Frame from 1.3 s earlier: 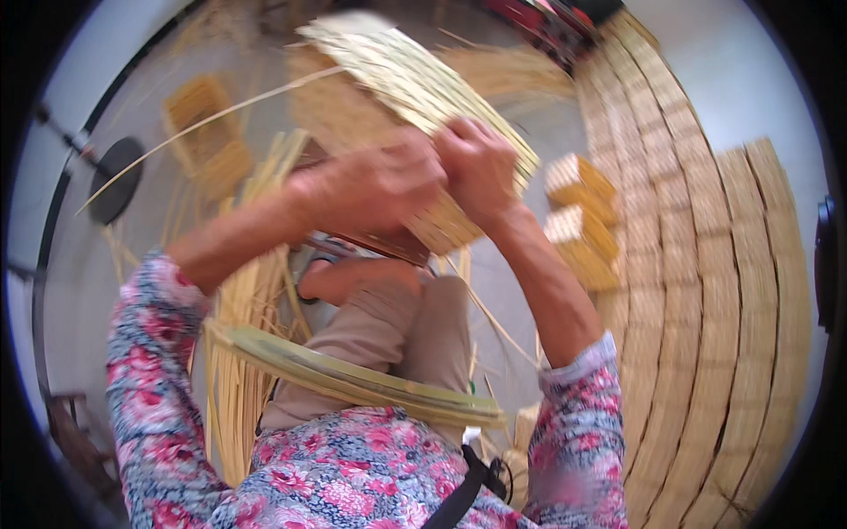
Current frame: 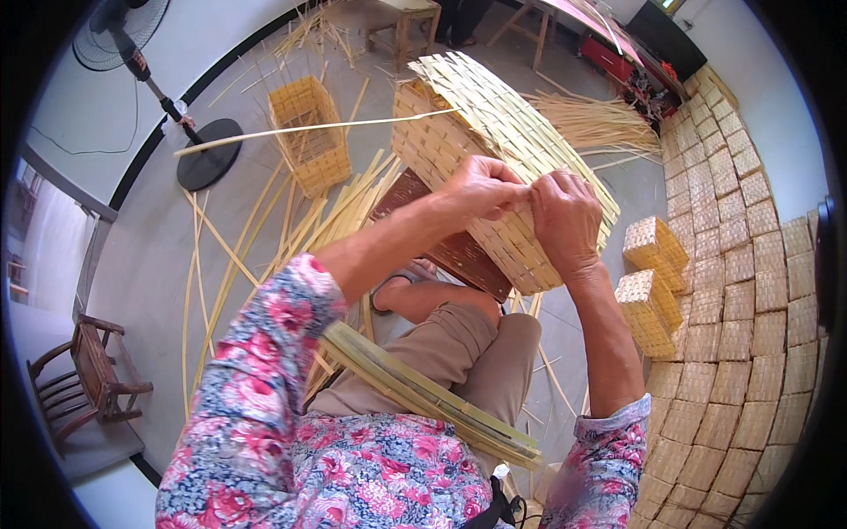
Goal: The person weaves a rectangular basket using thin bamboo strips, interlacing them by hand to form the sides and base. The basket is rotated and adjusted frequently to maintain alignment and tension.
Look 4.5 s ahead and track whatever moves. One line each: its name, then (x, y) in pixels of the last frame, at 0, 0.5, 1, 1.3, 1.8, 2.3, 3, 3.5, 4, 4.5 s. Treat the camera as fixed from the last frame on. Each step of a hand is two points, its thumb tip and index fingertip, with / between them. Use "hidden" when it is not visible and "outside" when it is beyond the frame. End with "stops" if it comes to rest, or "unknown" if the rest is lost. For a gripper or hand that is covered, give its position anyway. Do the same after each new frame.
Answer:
woven bamboo basket with lid: (496, 159) (500, 175) (500, 175) (500, 175) (500, 175) (500, 175) (507, 162) (504, 172) stops
thin bamboo tie strip: (529, 189) (470, 233) (463, 239) (479, 222) (479, 217) (491, 220) (542, 198) (563, 176) (562, 178) (557, 181)
left hand: (522, 184)/(518, 190) (415, 269)/(417, 286) (426, 261)/(434, 264) (422, 259)/(435, 255) (411, 251)/(414, 260) (430, 210)/(435, 208) (529, 213)/(530, 208) (540, 205)/(542, 189) (533, 209)/(538, 194) (529, 212)/(534, 194)
right hand: (533, 190)/(538, 191) (444, 245)/(436, 253) (430, 252)/(423, 256) (433, 239)/(426, 243) (442, 230)/(430, 237) (439, 236)/(426, 244) (538, 218)/(539, 204) (525, 222)/(514, 213) (517, 221)/(517, 219) (516, 220)/(512, 211)

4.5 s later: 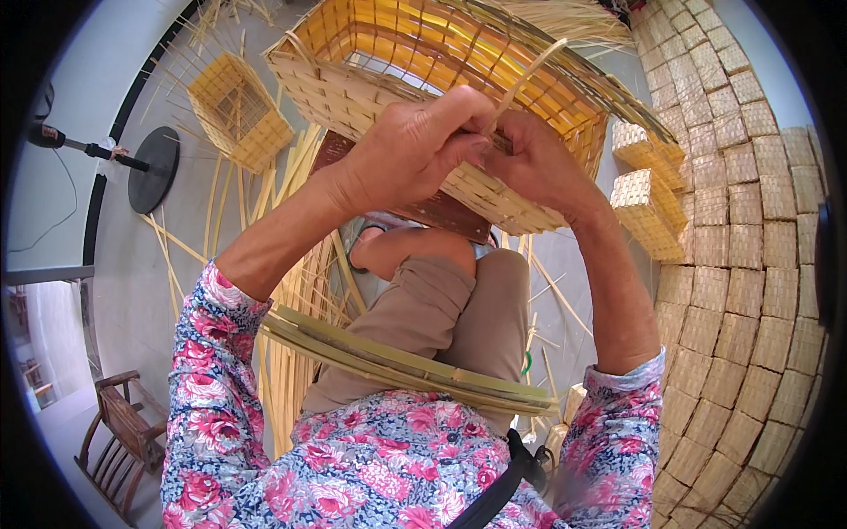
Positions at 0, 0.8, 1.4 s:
thin bamboo tie strip: (510, 95) (508, 94) (534, 92)
right hand: (471, 150)/(466, 139) (481, 155)/(464, 133) (485, 160)/(471, 148)

